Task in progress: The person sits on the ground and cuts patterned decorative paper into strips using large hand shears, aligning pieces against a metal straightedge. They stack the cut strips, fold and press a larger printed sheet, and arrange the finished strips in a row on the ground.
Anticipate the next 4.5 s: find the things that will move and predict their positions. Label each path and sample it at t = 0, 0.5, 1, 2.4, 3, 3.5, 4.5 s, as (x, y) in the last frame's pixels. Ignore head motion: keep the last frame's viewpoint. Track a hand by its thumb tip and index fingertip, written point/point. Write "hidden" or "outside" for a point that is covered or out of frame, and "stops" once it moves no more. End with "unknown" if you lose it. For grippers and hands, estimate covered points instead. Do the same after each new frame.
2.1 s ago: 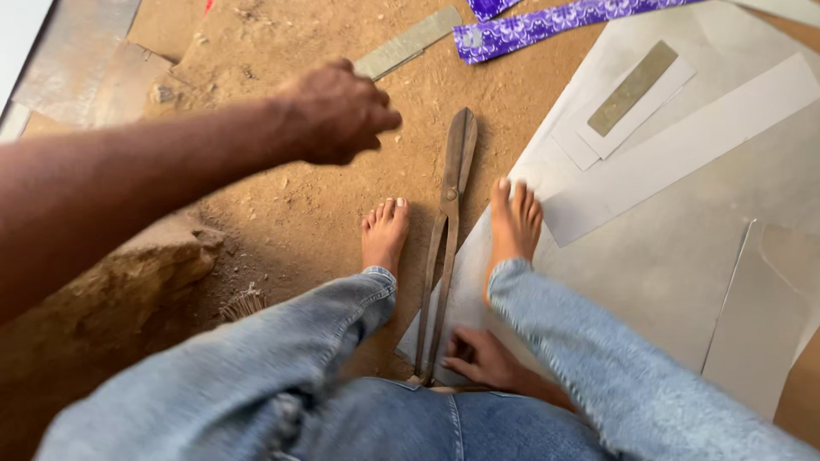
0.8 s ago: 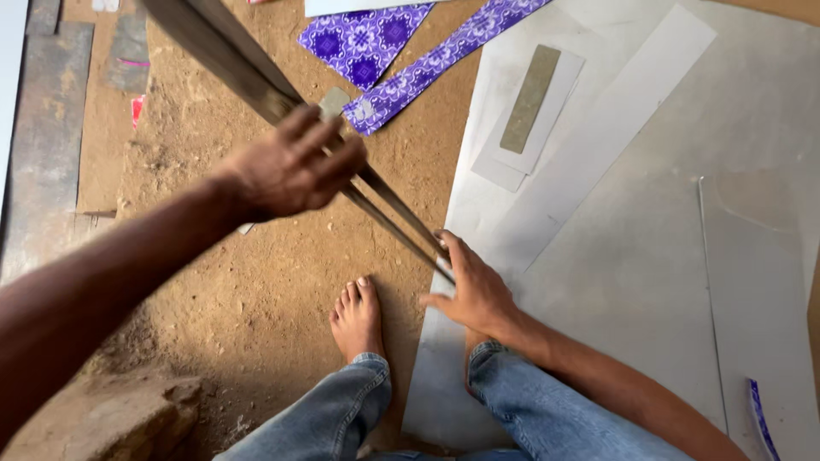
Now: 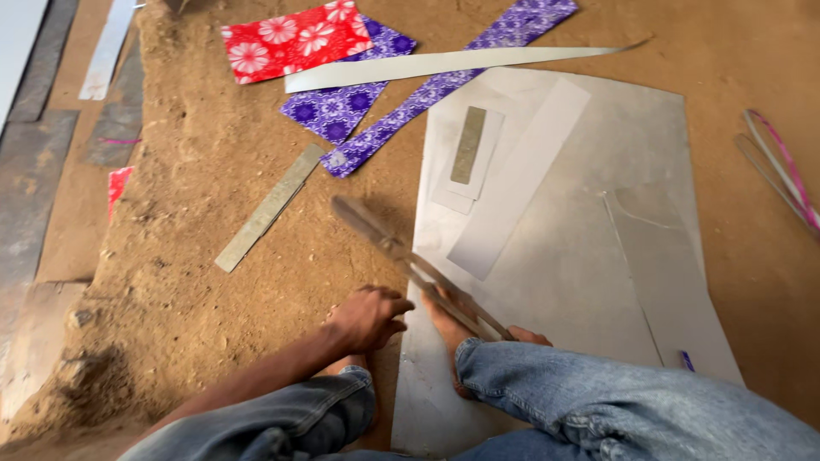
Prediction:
large metal hand shears: (397, 251) (350, 298) (356, 285) (362, 291) (362, 291) (362, 291) (353, 250)
left hand: (404, 330)/(411, 308) (407, 375)/(412, 360) (362, 273)/(364, 293) (290, 323)/(293, 310) (396, 341)/(390, 328) stops
right hand: (505, 351)/(517, 347) (472, 378)/(470, 359) (485, 288)/(464, 267) (556, 283)/(562, 237) (537, 293)/(471, 307) (526, 291)/(469, 309) (464, 343)/(477, 337)

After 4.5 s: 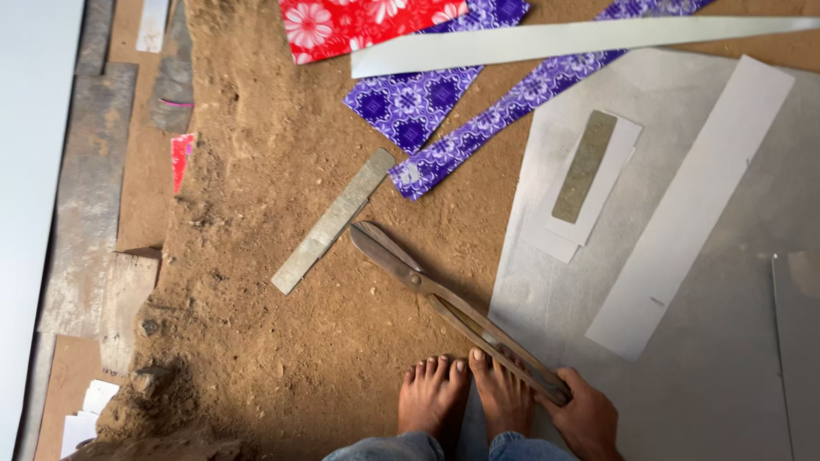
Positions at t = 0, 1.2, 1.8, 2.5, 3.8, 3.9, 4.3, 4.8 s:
purple patterned strip: (545, 83) (545, 83) (563, 70) (555, 80) (560, 85) (564, 83) (556, 89) (552, 92)
right hand: (539, 396)/(554, 389) (428, 211)/(408, 175) (411, 176)/(390, 172) (443, 263)/(414, 265) stops

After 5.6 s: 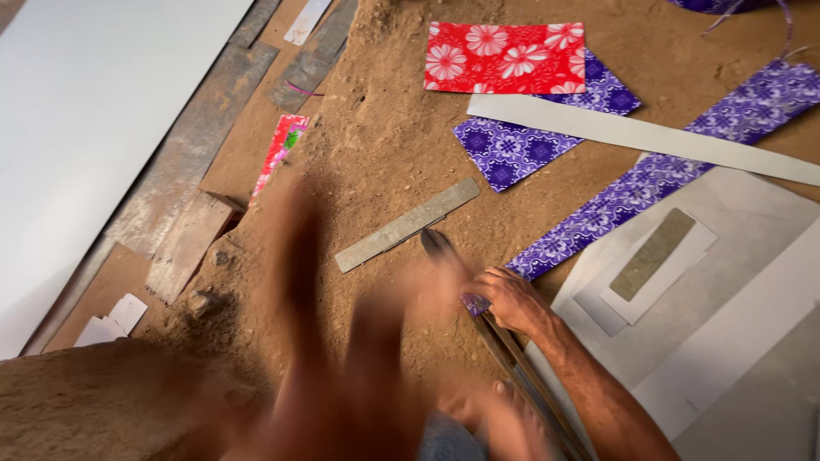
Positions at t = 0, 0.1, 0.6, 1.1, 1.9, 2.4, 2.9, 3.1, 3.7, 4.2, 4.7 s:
long metal straightedge: (407, 224) (407, 224) (407, 224) (407, 224) (407, 224) (407, 224) (422, 222) (421, 233) (392, 219) (432, 284) (450, 281)
short brass-coloured metal strip: (652, 255) (652, 255) (652, 255) (652, 255) (652, 255) (689, 276) (746, 306) stops
narrow white rectangular piece: (669, 269) (669, 269) (669, 269) (669, 269) (669, 269) (669, 269) (673, 263) (702, 270) (706, 299) stops
wide white rectangular piece: (600, 315) (600, 315) (600, 315) (600, 315) (600, 315) (600, 315) (630, 286) (647, 284) (662, 281) stops
purple patterned strip: (660, 175) (660, 178) (659, 178) (653, 199) (632, 237) (632, 237) (632, 237) (632, 237) (622, 236) outside (790, 242)
left hand: (469, 370)/(432, 311) (454, 295)/(354, 187) (489, 263)/(419, 172) (454, 288)/(441, 252) (518, 201)/(523, 181) (555, 260)/(567, 241) (431, 243)/(413, 213) (424, 238)/(412, 222) (389, 191)/(385, 191) (442, 252)/(442, 250) (470, 278)/(456, 236)
right hand: (494, 299)/(467, 289) (494, 299)/(468, 287) (494, 310)/(468, 290) (540, 338)/(515, 335) (607, 303)/(631, 275) (649, 316)/(652, 301) (615, 320)/(628, 294) (652, 330)/(660, 304) (543, 315)/(590, 309) (486, 405)/(498, 405) (485, 408)/(494, 401)

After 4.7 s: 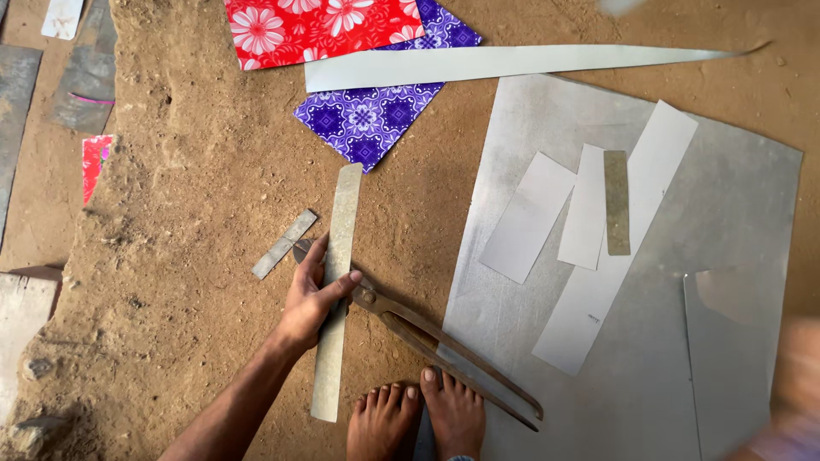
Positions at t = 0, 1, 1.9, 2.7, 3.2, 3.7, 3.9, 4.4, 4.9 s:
large metal hand shears: (374, 301) (374, 301) (374, 301) (374, 301) (370, 311) (430, 338) (452, 372) (431, 331) (431, 334)
long metal straightedge: (336, 292) (400, 297) (476, 280) (470, 289) (328, 298) (300, 292) (295, 302) (299, 336) (306, 338)
purple patterned strip: (633, 144) (543, 163) (509, 186) (511, 185) (460, 210) (430, 201) (419, 207) (426, 221) (427, 226)
left hand: (359, 278)/(334, 232) (427, 292)/(398, 242) (499, 290)/(471, 228) (482, 285)/(472, 239) (335, 298)/(353, 255) (310, 296)/(328, 252) (301, 309)/(317, 266) (305, 349)/(318, 301) (309, 346)/(322, 301)
right hand: (426, 386)/(434, 373) (518, 295)/(534, 281) (432, 401)/(475, 339) (414, 403)/(432, 361) (514, 433)/(520, 404) outside outside outside/(518, 454) outside

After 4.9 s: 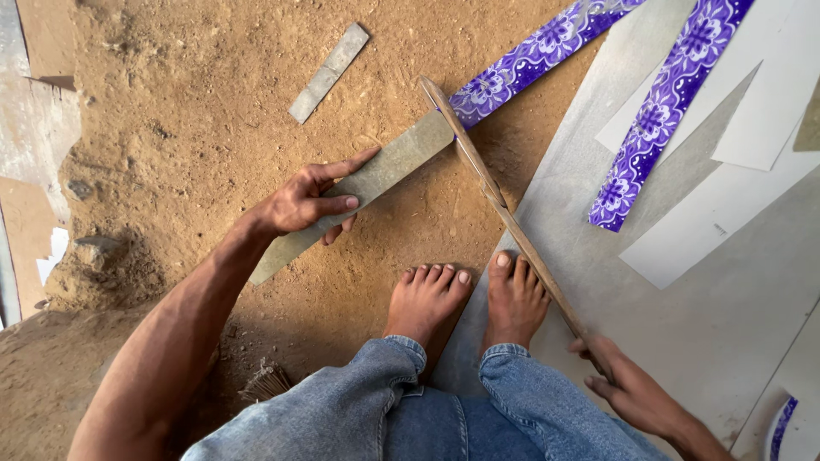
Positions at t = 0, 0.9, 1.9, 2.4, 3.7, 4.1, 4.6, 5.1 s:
large metal hand shears: (500, 207) (490, 209) (493, 161) (493, 161) (472, 190) (531, 213) (524, 198) (525, 202)
long metal straightedge: (355, 193) (314, 197) (328, 165) (549, 101) (332, 131) (320, 137) (378, 190) (380, 191)
purple patterned strip: (532, 58) (530, 62) (555, 78) (609, 29) outside outside (521, 78) (525, 81)
short purple patterned piece: hidden (371, 90) (321, 162) stops
left hand: (358, 203)/(376, 150) (324, 215)/(315, 142) (357, 191)/(323, 104) (582, 109)/(555, 18) (334, 143)/(351, 77) (324, 148)/(338, 87) (379, 199)/(399, 147) (380, 204)/(400, 151)
right hand: (585, 383)/(570, 348) (558, 348)/(584, 351) (460, 203)/(452, 203) (500, 253)/(554, 179) (508, 260)/(543, 225) (561, 305)/(564, 284) (555, 269)/(550, 258) (552, 268)/(550, 261)

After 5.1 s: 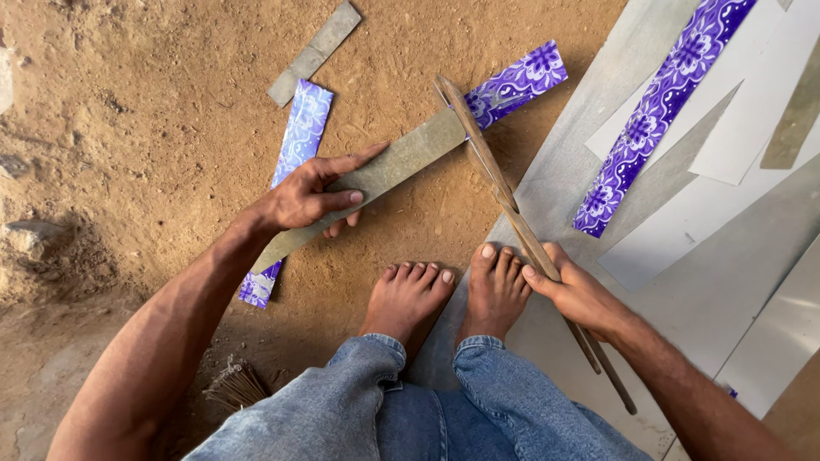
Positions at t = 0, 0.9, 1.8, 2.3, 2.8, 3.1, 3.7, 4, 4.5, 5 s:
large metal hand shears: (507, 205) (488, 227) (488, 227) (488, 227) (488, 227) (470, 220) (502, 190) (500, 191) (498, 190) (468, 195)
long metal straightedge: (360, 186) (292, 176) (536, 120) (574, 152) (548, 132) (373, 95) (336, 171) (347, 177) (348, 179) (302, 167)
purple patterned strip: (662, 113) (662, 113) (652, 133) (603, 82) (558, 34) (532, 8) (530, 33) (528, 46) (533, 44) (520, 53)
short purple patterned piece: hidden (291, 117) (343, 153) stops
left hand: (360, 200)/(383, 145) (314, 196)/(276, 132) (565, 139)/(556, 41) (601, 169)/(593, 81) (565, 138)/(588, 61) (367, 105)/(398, 46) (326, 192)/(347, 139) (337, 194)/(356, 139) (335, 200)/(354, 146) (314, 202)/(281, 138)
right hand: (527, 268)/(525, 261) (573, 215)/(606, 214) (573, 243)/(570, 227) (470, 280)/(511, 240) (487, 281)/(535, 241) (507, 335)/(532, 316) (553, 298)/(557, 268) (548, 295)/(553, 268) (538, 286)/(550, 290) (518, 253)/(530, 245)

